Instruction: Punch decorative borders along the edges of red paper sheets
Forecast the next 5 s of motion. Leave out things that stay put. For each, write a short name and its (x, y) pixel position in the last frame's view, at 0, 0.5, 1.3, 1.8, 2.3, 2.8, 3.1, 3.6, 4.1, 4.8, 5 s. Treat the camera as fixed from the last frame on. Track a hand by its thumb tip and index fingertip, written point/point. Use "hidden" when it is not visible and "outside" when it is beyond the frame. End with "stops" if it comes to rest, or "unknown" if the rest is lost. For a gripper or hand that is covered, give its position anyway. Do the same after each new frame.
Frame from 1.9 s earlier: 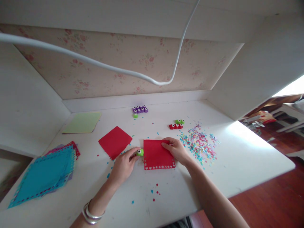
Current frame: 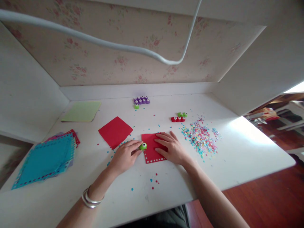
green craft punch: (143, 146) (143, 147) (145, 147) (144, 147) (133, 145) (138, 149) (141, 151) (179, 113) (175, 113) stops
green craft punch: (136, 106) (136, 106) (136, 106) (136, 106) (136, 106) (136, 106) (136, 106) (136, 106) (136, 106) (137, 106) (137, 122)
left hand: (141, 150)/(145, 143) (141, 150)/(145, 143) (146, 142)/(147, 144) (148, 143)/(144, 147) (137, 139)/(134, 146) (137, 152)/(137, 139) (141, 154)/(138, 141) (145, 160)/(148, 159) (144, 160)/(148, 159) (133, 147)/(137, 147) (130, 144)/(132, 138)
right hand: (157, 149)/(153, 141) (156, 149)/(153, 141) (156, 149)/(154, 141) (157, 150)/(154, 141) (156, 149)/(154, 141) (148, 151)/(143, 140) (142, 148)/(137, 149) (179, 108)/(179, 110) (173, 110)/(174, 110) (137, 107)/(135, 106) (138, 123)/(135, 118)

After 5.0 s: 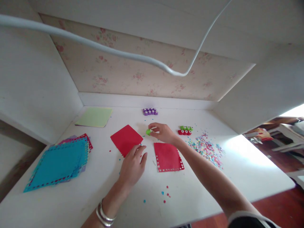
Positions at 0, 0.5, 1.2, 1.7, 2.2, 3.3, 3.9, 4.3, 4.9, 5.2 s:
red paper sheet with punched border: (168, 156) (168, 156) (173, 159) (172, 159) (169, 163) stops
green craft punch: (149, 132) (150, 152) (154, 152) (154, 154) (156, 155) (156, 156) (155, 155) (155, 155) (143, 153) (155, 160)
left hand: (145, 153)/(146, 147) (152, 155)/(153, 149) (153, 154)/(154, 149) (154, 155)/(155, 150) (154, 157)/(158, 150) (155, 154)/(155, 147) (160, 151)/(156, 156) (162, 152)/(157, 156) (147, 156)/(149, 150) (157, 162)/(158, 150)
right hand: (151, 132)/(148, 128) (166, 146)/(165, 138) (175, 148)/(174, 149) (172, 149)/(171, 149) (170, 159)/(166, 151) (168, 162)/(165, 153) (169, 162)/(165, 153) (169, 162)/(165, 153) (169, 161)/(166, 151) (163, 163)/(156, 156)

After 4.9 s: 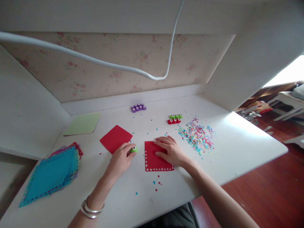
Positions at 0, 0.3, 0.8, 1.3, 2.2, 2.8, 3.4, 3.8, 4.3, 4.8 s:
red paper sheet with punched border: (158, 156) (158, 156) (158, 156) (158, 156) (158, 156) (158, 156) (163, 153) (161, 157) (161, 157) (163, 160)
green craft punch: (133, 149) (144, 154) (171, 116) (170, 118) stops
purple craft punch: (144, 108) (144, 108) (144, 108) (144, 108) (145, 110) (142, 150) (144, 146) (145, 147) (145, 148) (146, 150)
left hand: (135, 152)/(137, 146) (144, 156)/(143, 144) (149, 167)/(152, 166) (152, 170)/(154, 166) (141, 158)/(144, 159) (142, 155)/(140, 142) (142, 148)/(142, 143) (143, 149)/(145, 143) (143, 150)/(145, 144) (146, 152)/(149, 144)
right hand: (157, 152)/(153, 144) (146, 156)/(140, 151) (169, 113)/(169, 114) (168, 116)/(169, 117) (143, 111)/(142, 109) (147, 152)/(139, 143) (161, 141)/(160, 142) (159, 142)/(158, 144) stops

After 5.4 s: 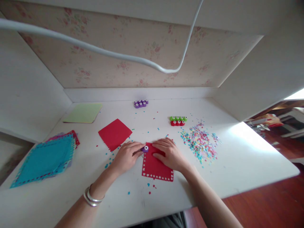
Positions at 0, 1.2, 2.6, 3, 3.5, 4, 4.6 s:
purple craft punch: (145, 149) (146, 150) (137, 147) (144, 150) (180, 114) stops
left hand: (143, 152)/(147, 145) (142, 148)/(145, 144) (138, 143)/(138, 144) (141, 151)/(142, 139) (144, 160)/(148, 159) (142, 161)/(147, 164) (140, 160)/(145, 159)
right hand: (154, 154)/(151, 146) (155, 154)/(151, 148) (155, 154)/(152, 147) (145, 153)/(139, 144) (183, 112)/(180, 113) (183, 111)/(186, 113) (145, 109)/(145, 103)

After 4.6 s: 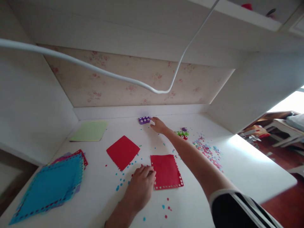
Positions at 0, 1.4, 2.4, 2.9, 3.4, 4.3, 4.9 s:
purple craft punch: (149, 120) (145, 160) (146, 161) (148, 163) stops
left hand: (152, 179)/(158, 177) (147, 163)/(146, 152) (147, 164)/(148, 157) (150, 166)/(151, 158) (148, 167)/(151, 159) (150, 164)/(149, 157) (154, 160)/(150, 165)
right hand: (150, 125)/(150, 120) (163, 156)/(160, 147) (165, 159)/(163, 159) (165, 160)/(162, 160) (161, 167)/(157, 159) (160, 173)/(155, 163) (160, 173)/(155, 163)

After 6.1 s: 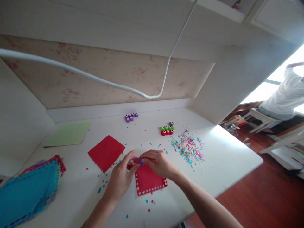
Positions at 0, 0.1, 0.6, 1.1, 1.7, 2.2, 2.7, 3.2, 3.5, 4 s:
red paper sheet with punched border: (150, 175) (150, 175) (150, 175) (150, 175) (150, 175) (150, 175) (158, 168) (158, 172) (155, 176) (154, 177)
purple craft punch: (140, 161) (148, 152) (169, 123) stops
purple craft punch: (132, 118) (132, 118) (132, 118) (132, 118) (134, 122) (130, 159) (132, 161) (135, 161) stops
left hand: (137, 164)/(135, 151) (138, 167)/(139, 160) (146, 182)/(150, 179) (145, 183)/(149, 179) (146, 182)/(149, 179) (134, 170)/(138, 167) (132, 163)/(133, 157) (134, 163)/(135, 157) stops
right hand: (143, 160)/(138, 161) (150, 147)/(147, 149) (169, 121)/(168, 121) (158, 119)/(157, 118) (133, 122)/(132, 122) (135, 162)/(127, 157) (150, 158)/(150, 156) (153, 156)/(150, 159) (150, 158)/(147, 159) (149, 158)/(146, 159)

